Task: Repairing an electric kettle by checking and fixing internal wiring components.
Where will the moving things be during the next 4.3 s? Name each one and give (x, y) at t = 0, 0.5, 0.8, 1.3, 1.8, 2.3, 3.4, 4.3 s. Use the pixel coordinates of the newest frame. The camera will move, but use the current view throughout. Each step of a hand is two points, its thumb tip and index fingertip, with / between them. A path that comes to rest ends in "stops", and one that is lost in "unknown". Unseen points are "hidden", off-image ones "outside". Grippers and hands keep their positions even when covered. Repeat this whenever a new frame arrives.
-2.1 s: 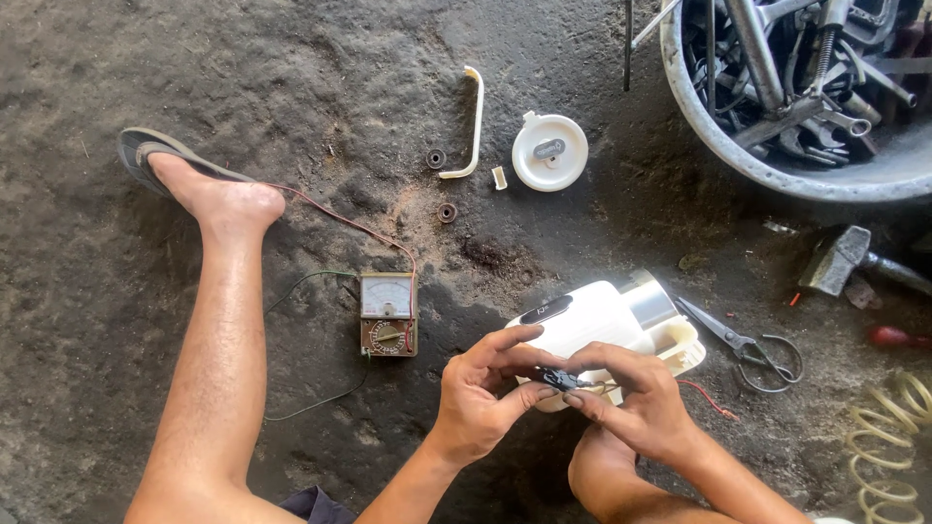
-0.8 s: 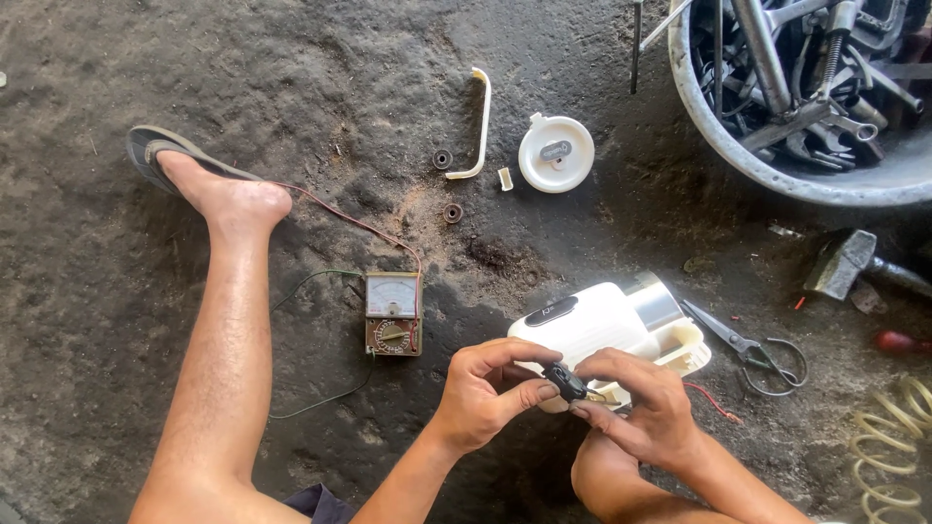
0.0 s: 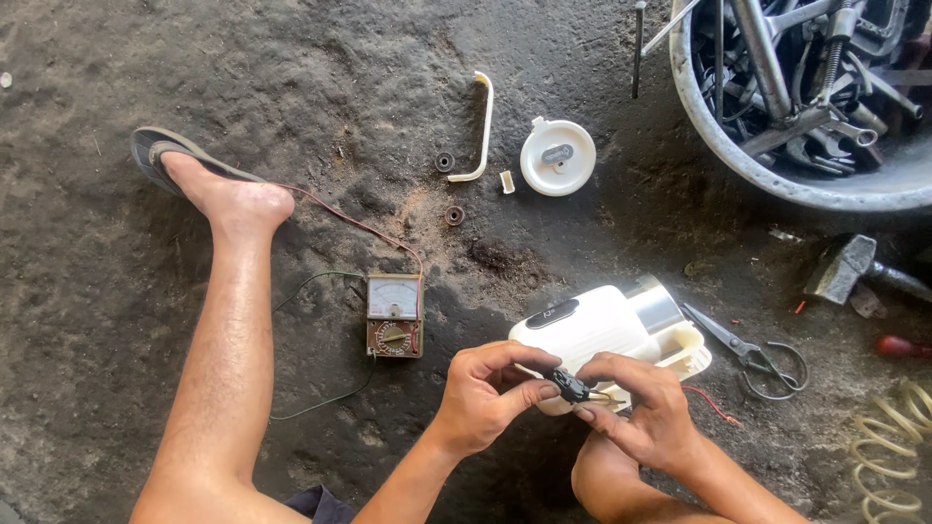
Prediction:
white electric kettle: (610, 338) (610, 338) (610, 338) (610, 338) (609, 351) (605, 365) outside outside
small black wired kettle switch: (569, 384) (567, 384) (568, 381) (582, 353) (595, 311) (595, 304) outside outside
left hand: (550, 390)/(554, 364) (549, 387)/(552, 354) (550, 385)/(553, 351) (546, 354)/(545, 306) (569, 422)/(560, 327) (560, 433)/(543, 339) (561, 389)/(576, 367) (553, 375)/(566, 357)
right hand: (579, 408)/(582, 378) (586, 407)/(582, 378) (590, 405)/(584, 377) (605, 366)/(593, 356) (642, 345)/(642, 322) (649, 360)/(641, 355) outside outside

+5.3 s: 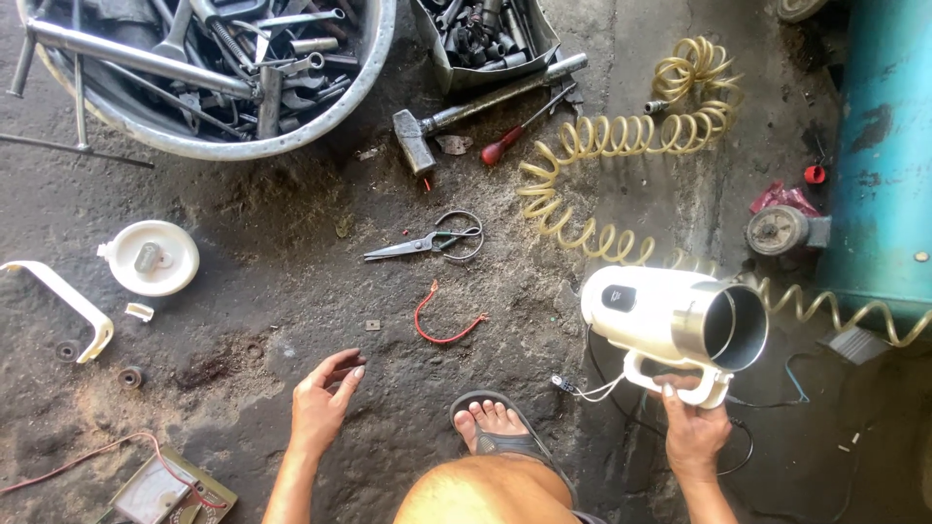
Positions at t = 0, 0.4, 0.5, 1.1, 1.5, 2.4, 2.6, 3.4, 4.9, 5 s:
white electric kettle: (676, 323) (673, 325) (672, 326) (683, 326) (686, 328) (689, 337) (713, 338) (610, 260) (603, 274) (618, 275)
small black wired kettle switch: (562, 383) (567, 387) (565, 389) (566, 387) (570, 388) (605, 413) (600, 398) (429, 322) (460, 364) (478, 367)
left hand: (360, 370)/(355, 350) (365, 366)/(361, 347) (373, 366)/(370, 346) (404, 374)/(401, 354) (398, 374)/(395, 354) (401, 374)/(399, 355) (406, 374)/(404, 353) (389, 332)/(433, 299) (439, 367)/(448, 343) (455, 361)/(463, 350)
right hand: (668, 387)/(675, 380) (660, 389)/(666, 381) (660, 390)/(663, 383) (647, 381)/(648, 372) (648, 383)/(656, 374) (668, 398)/(672, 389) (675, 393)/(676, 386) (602, 309)/(592, 292) (586, 314)/(582, 300) (597, 316)/(593, 299)

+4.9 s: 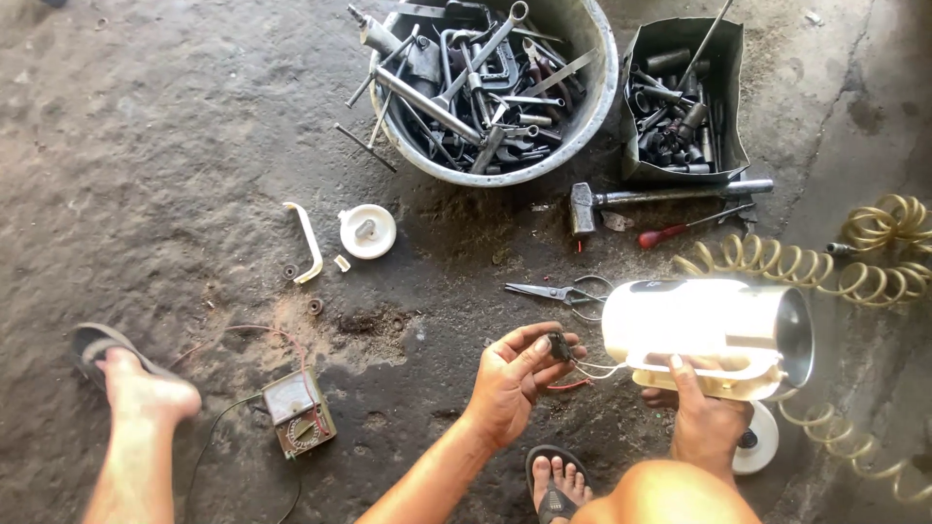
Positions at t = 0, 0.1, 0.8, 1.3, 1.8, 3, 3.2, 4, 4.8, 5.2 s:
white electric kettle: (705, 333) (719, 338) (801, 407) (801, 469) (796, 479) (783, 449) (789, 455) (796, 460) (793, 463) (824, 452)
small black wired kettle switch: (559, 346) (572, 355) (637, 402) (626, 432) (625, 427) (639, 474) (644, 476) (673, 500) (669, 499) (656, 443)
left hand: (544, 340)/(556, 328) (557, 341)/(565, 339) (626, 412)/(632, 381) (626, 439)/(621, 434) (645, 488)/(651, 491) (588, 397)/(600, 401) (588, 398)/(600, 402) (590, 395)/(601, 399) (591, 402)/(602, 407) (611, 462)/(621, 474)
right hand: (678, 360)/(678, 348) (687, 364)/(688, 351) (778, 473)/(772, 462) (749, 499)/(754, 491) (741, 506)/(745, 502) (735, 484)/(734, 486) (747, 498)/(747, 497) (772, 514)/(778, 510) (761, 507)/(769, 503) (766, 488)/(774, 487)

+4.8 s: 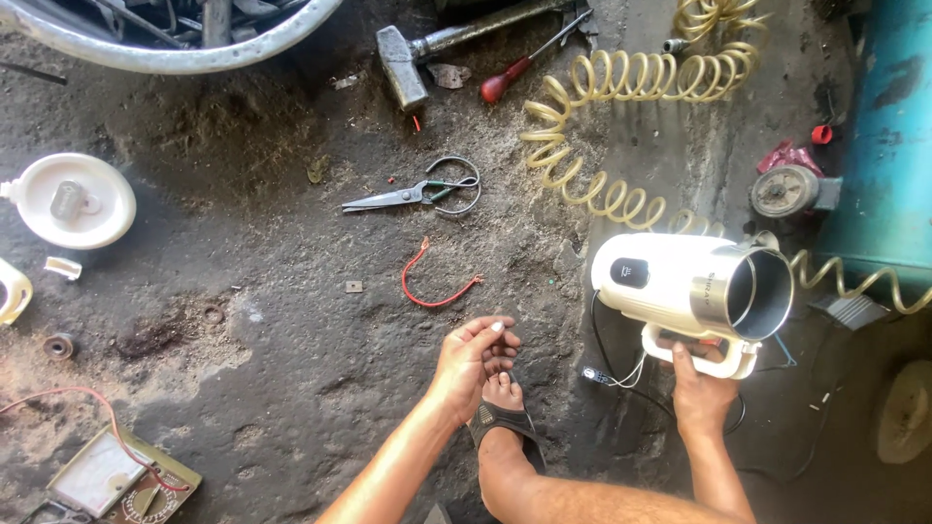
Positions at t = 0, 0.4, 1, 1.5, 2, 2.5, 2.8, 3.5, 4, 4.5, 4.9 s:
white electric kettle: (692, 293) (732, 279) (706, 290) (712, 305) (706, 303) (701, 301) (703, 305) (712, 299) (698, 297) (690, 299) (685, 293)
small black wired kettle switch: (596, 376) (575, 335) (522, 346) (533, 350) (532, 338) (565, 336) (577, 333) (560, 346) (590, 381) stops
left hand: (497, 325)/(509, 323) (535, 372)/(546, 375) (550, 344)/(528, 306) (555, 354)/(529, 312) (555, 337)/(536, 310) (588, 360)/(571, 306) (577, 345)/(585, 311) (512, 333)/(484, 301) (477, 304)/(469, 282) (480, 305)/(482, 288) (483, 304)/(488, 292)
right hand: (677, 346)/(679, 337) (692, 338)/(694, 330) (674, 347)/(673, 341) (673, 347)/(672, 341) (666, 349)/(668, 343) (667, 345)/(662, 338) (669, 343)/(666, 336) (678, 345)/(683, 338) (688, 358)/(695, 361) (691, 356)/(695, 353) (691, 350)/(698, 345)

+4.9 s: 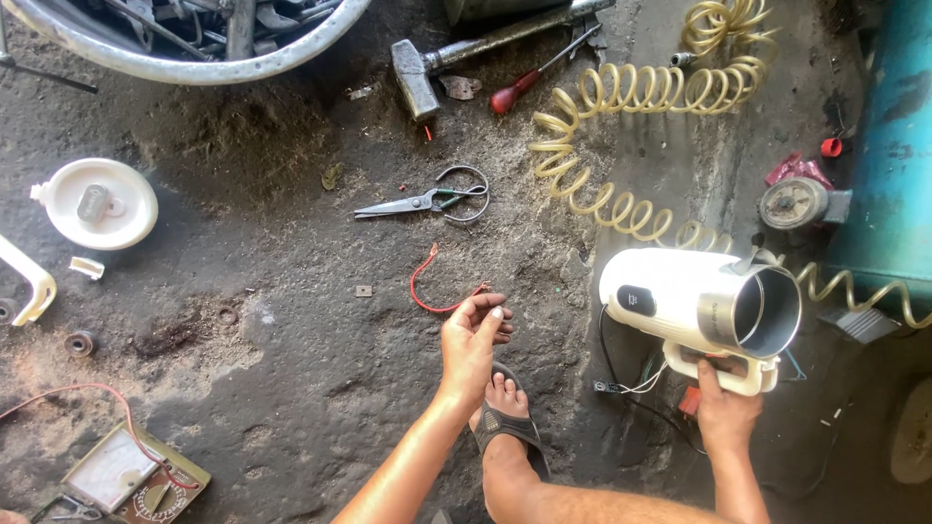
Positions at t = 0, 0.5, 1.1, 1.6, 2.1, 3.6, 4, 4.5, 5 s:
white electric kettle: (699, 307) (698, 308) (702, 310) (688, 297) outside outside outside outside outside
small black wired kettle switch: (606, 387) (639, 390) (639, 394) (637, 385) (631, 369) outside outside outside (605, 502)
left hand: (497, 311)/(502, 299) (496, 307)/(501, 299) (499, 306)/(504, 297) (461, 287)/(464, 278) (492, 326)/(498, 310) outside outside outside/(591, 498) (587, 478)/(587, 482)
right hand: (703, 365)/(711, 360) (713, 357)/(728, 349) (690, 364)/(707, 356) (631, 327)/(635, 326) (850, 361)/(841, 330) outside outside outside outside

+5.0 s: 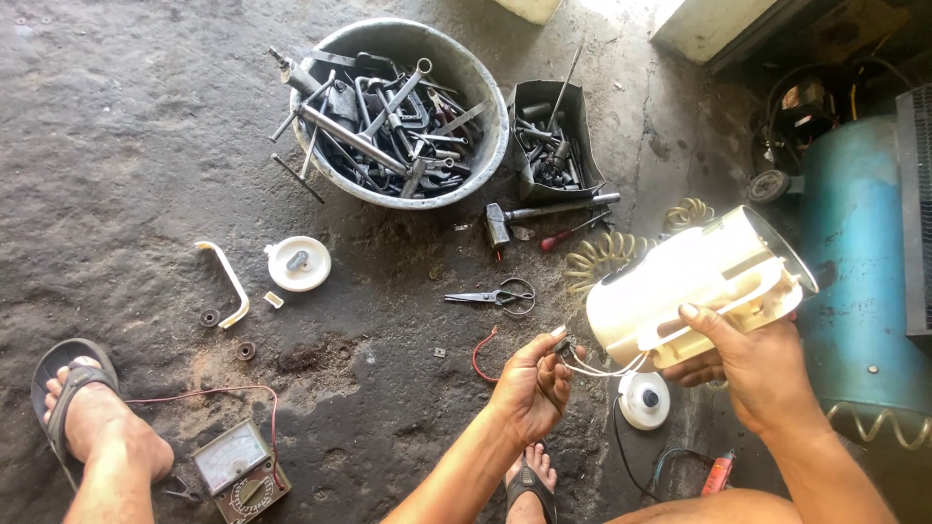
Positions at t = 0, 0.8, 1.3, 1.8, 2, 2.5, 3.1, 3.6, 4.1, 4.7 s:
white electric kettle: (696, 291) (722, 286) stops
small black wired kettle switch: (564, 348) (582, 337) (583, 344) (582, 342) (582, 344) (588, 342) (585, 347) (590, 344) (592, 348) (591, 355)
left hand: (554, 329)/(556, 342) (570, 338)/(570, 329) (567, 341)/(569, 332) (559, 332)/(571, 324) (561, 334)/(570, 328) (578, 348)/(574, 320) (566, 338)/(573, 327) (579, 349)/(579, 321) (581, 349)/(581, 322) (578, 351)/(580, 332)
right hand: (690, 311)/(683, 303) (707, 323)/(704, 316) (711, 328)/(707, 321) stops

